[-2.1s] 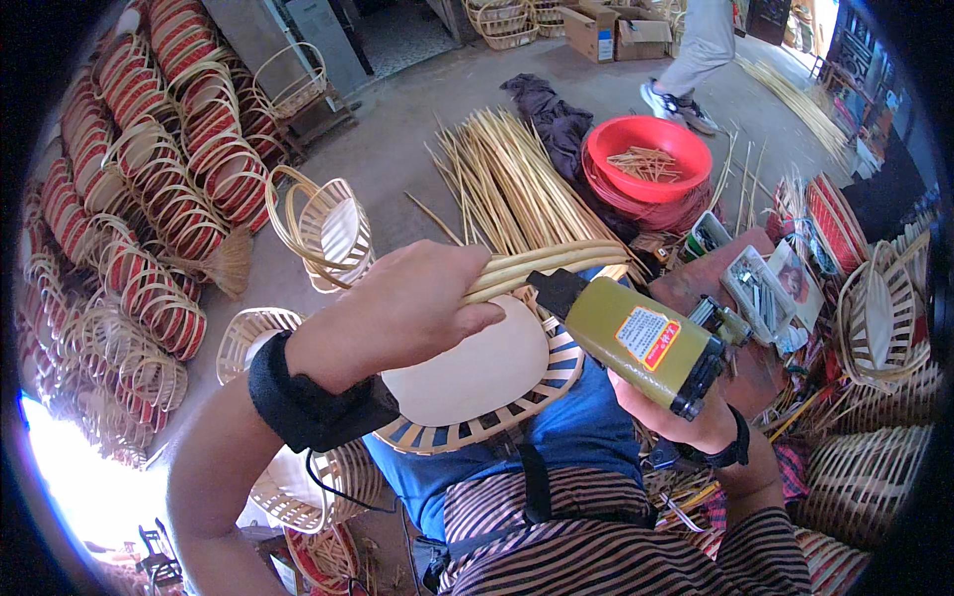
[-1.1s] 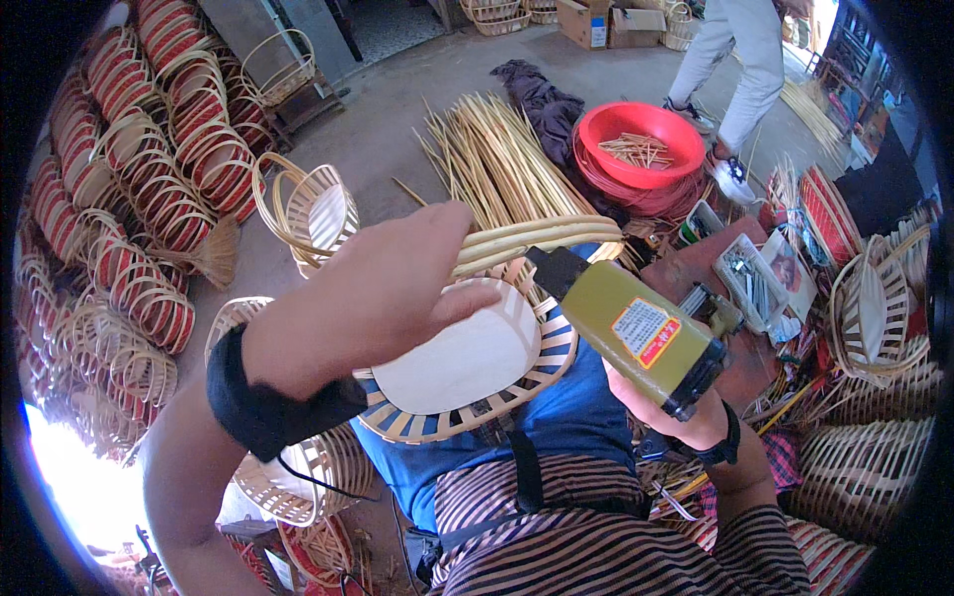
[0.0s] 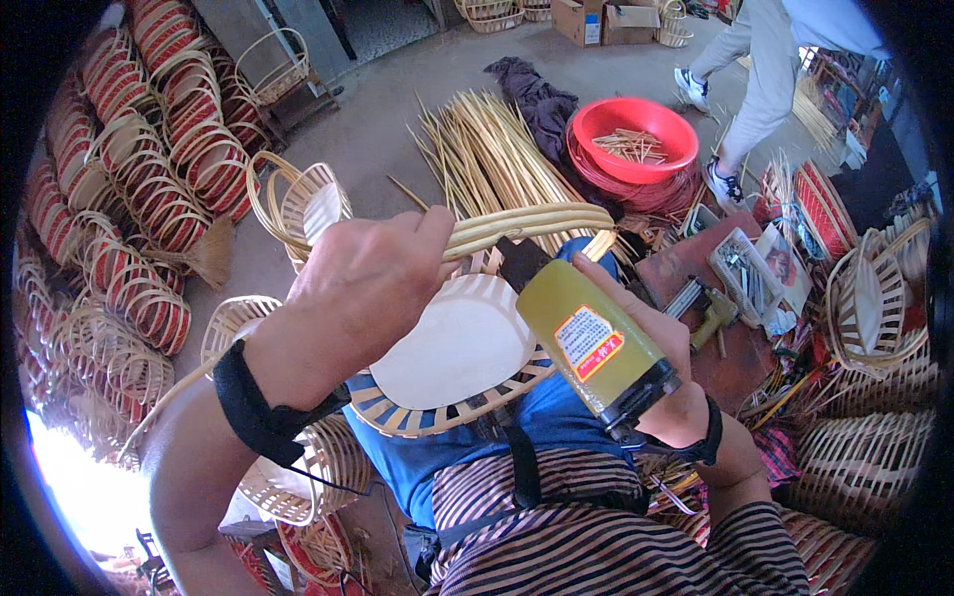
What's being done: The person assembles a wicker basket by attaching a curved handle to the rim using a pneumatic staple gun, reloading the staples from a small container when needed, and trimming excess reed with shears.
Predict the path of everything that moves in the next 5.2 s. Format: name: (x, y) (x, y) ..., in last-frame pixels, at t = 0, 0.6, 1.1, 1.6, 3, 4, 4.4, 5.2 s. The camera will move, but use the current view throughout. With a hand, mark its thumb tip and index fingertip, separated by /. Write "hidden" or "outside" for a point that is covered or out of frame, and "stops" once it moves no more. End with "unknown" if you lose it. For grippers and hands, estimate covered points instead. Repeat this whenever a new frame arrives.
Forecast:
oval wicker basket with reed handle: (453, 343) (471, 328) (452, 326) (439, 334) (446, 349) (435, 351) (436, 357) (441, 362)
small olive staple gun with orange-white label: (584, 334) (645, 337) (664, 330) (646, 327) (722, 389) stops
left hand: (454, 256)/(443, 224) (458, 230)/(465, 161) (398, 247)/(385, 171) (362, 256)/(366, 182) (376, 241)/(365, 183) (336, 298)/(312, 250) (328, 296)/(297, 249) (387, 341)/(386, 353)
right hand: (577, 352)/(593, 254) (628, 357)/(644, 295) (649, 350)/(654, 326) (645, 343)/(648, 331) (714, 274)/(729, 251) (411, 235)/(433, 196) (397, 268)/(394, 167) (402, 288)/(389, 213)

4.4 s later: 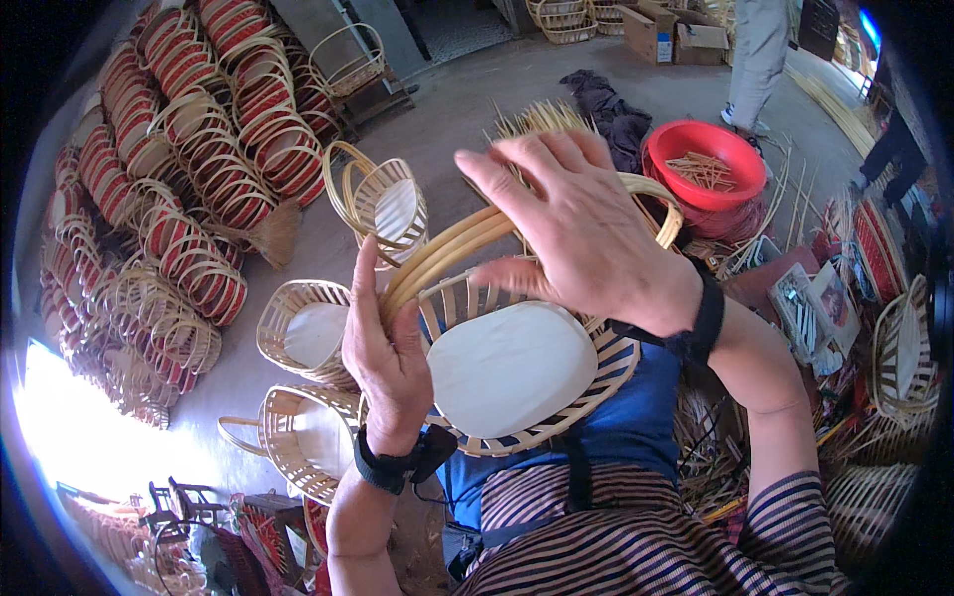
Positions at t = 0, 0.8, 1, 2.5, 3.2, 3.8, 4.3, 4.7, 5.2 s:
oval wicker basket with reed handle: (510, 355) (511, 362) (516, 360) (520, 343) (528, 343) stops
large olive nail gun with yellow label and long magazine: (751, 347) (751, 347) (751, 347) (755, 319) (657, 328) (638, 327) (615, 333) (619, 333) (622, 315)
left hand: (407, 284)/(381, 234) (456, 336)/(452, 348) (469, 330)/(449, 315) (407, 318)/(415, 322) (477, 286)/(468, 288) (491, 282)/(478, 282) (491, 280)/(475, 276) (481, 279)/(474, 279) (500, 277)/(485, 275)
right hand: (486, 264)/(490, 166) (485, 284)/(480, 210) (488, 282)/(502, 218) (764, 308)/(774, 302) (661, 365)/(644, 328) (641, 371)/(636, 343) (646, 341)/(631, 286) (648, 340)/(631, 291) (666, 319)/(653, 257)

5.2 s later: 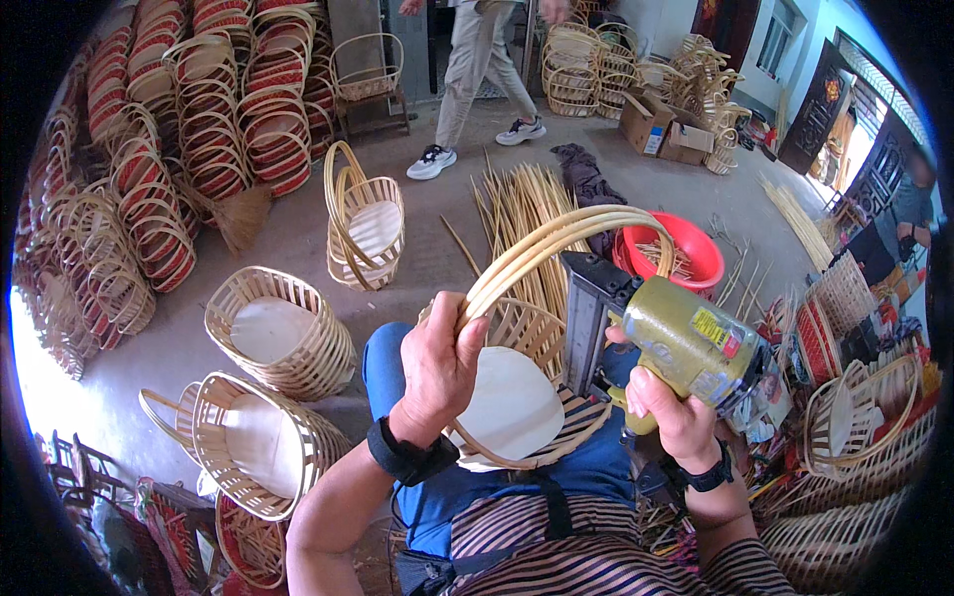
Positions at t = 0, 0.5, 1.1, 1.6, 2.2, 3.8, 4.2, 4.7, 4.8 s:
oval wicker basket with reed handle: (513, 380) (510, 381) (512, 383) (518, 385) (517, 380) (516, 383) (519, 375) (447, 336) (444, 321)
large olive nail gun with yellow label and long magazine: (666, 340) (677, 330) (699, 339) (695, 343) (673, 377) (577, 414) (710, 364) (686, 420) (678, 413)
left hand: (494, 308)/(476, 304) (498, 331)/(480, 322) (528, 376)/(499, 358) (532, 361)/(500, 345) (507, 352)/(483, 348) (520, 329)/(493, 333) (450, 341)/(444, 335) (367, 254)/(359, 279) (389, 259)/(374, 277)
right hand: (646, 367)/(642, 313) (688, 357)/(655, 316) (716, 371)/(678, 337) (698, 383)/(686, 343) (677, 382)/(674, 360) (609, 416)/(617, 348) (698, 403)/(699, 379) (687, 416)/(684, 415) (678, 409)/(673, 409)

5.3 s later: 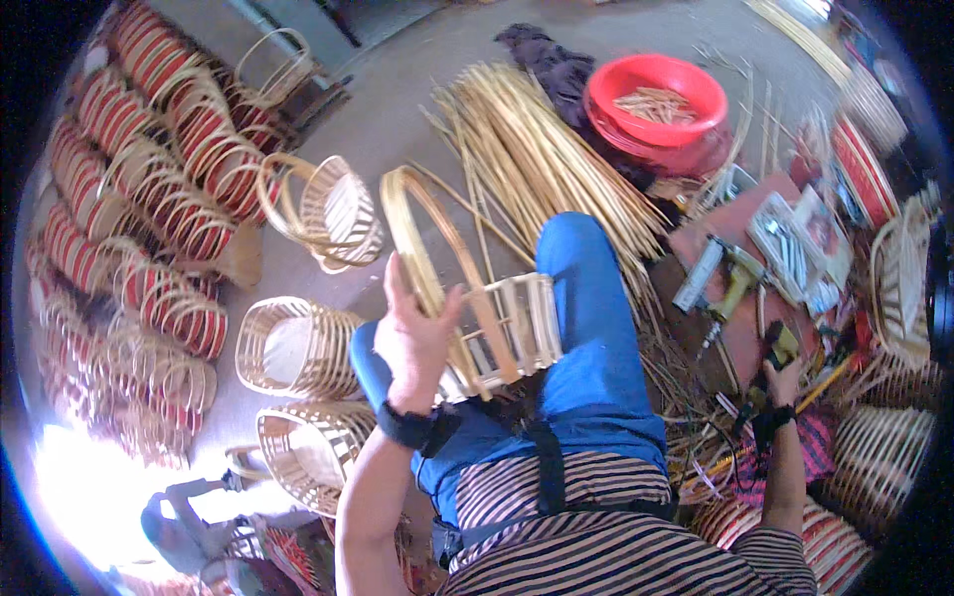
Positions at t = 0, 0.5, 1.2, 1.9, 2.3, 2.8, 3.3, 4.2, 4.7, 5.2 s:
oval wicker basket with reed handle: (480, 331) (491, 350) (498, 333) (500, 351) (499, 361) (491, 367) (468, 380) (422, 271) (423, 292) (350, 278)
small olive staple gun with orange-white label: (778, 352) (792, 317) (605, 392) (586, 348) (557, 337) (721, 313) hidden hidden hidden hidden
left hand: (460, 285)/(404, 253) (533, 359)/(503, 284) (542, 333)/(514, 258) (533, 336)/(440, 245) (536, 339)/(448, 256) (404, 247)/(367, 192) (355, 179)/(363, 199) (317, 268)/(293, 237) (372, 345)/(358, 303) (312, 267)/(320, 267)
right hand: (765, 335)/(780, 330) (773, 313)/(777, 299) (624, 418)/(613, 392) (613, 375)/(603, 347) (587, 356)/(573, 333) (719, 326)/(720, 304) (788, 355)/(803, 331) (773, 273)/(779, 268) (779, 279)/(787, 271) (780, 279)/(785, 268)

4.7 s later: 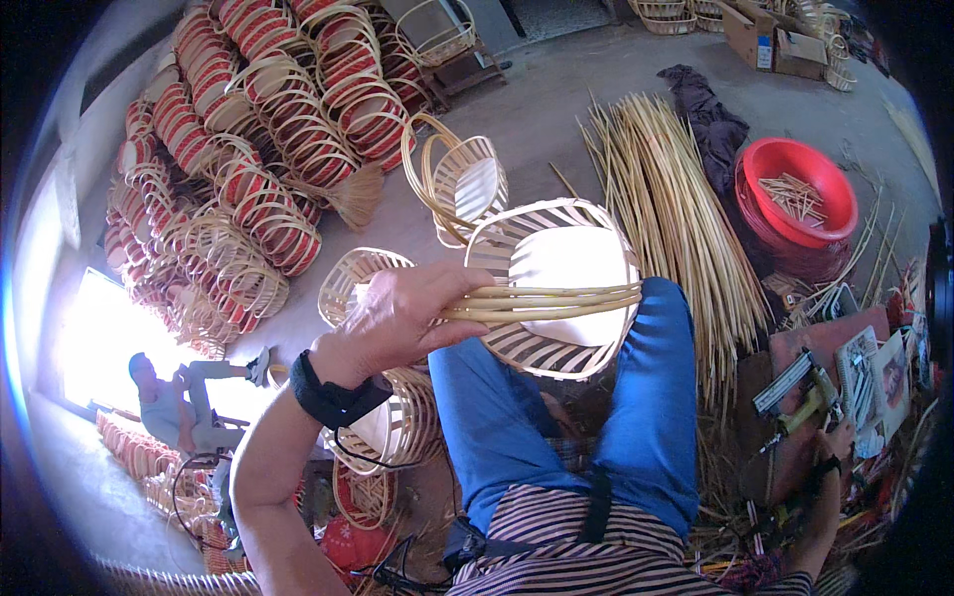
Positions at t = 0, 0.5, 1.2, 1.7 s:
oval wicker basket with reed handle: (552, 288) (491, 246) (529, 175) (525, 186)
silver pruning shears: hidden hidden (689, 352) (659, 333)
left hand: (493, 319)/(495, 274) (461, 221)/(466, 224) (617, 310)/(602, 300) (624, 319)/(609, 301)
right hand: (839, 410)/(848, 406) (841, 411)/(849, 402) (702, 367)/(687, 375) (694, 314)/(662, 356)

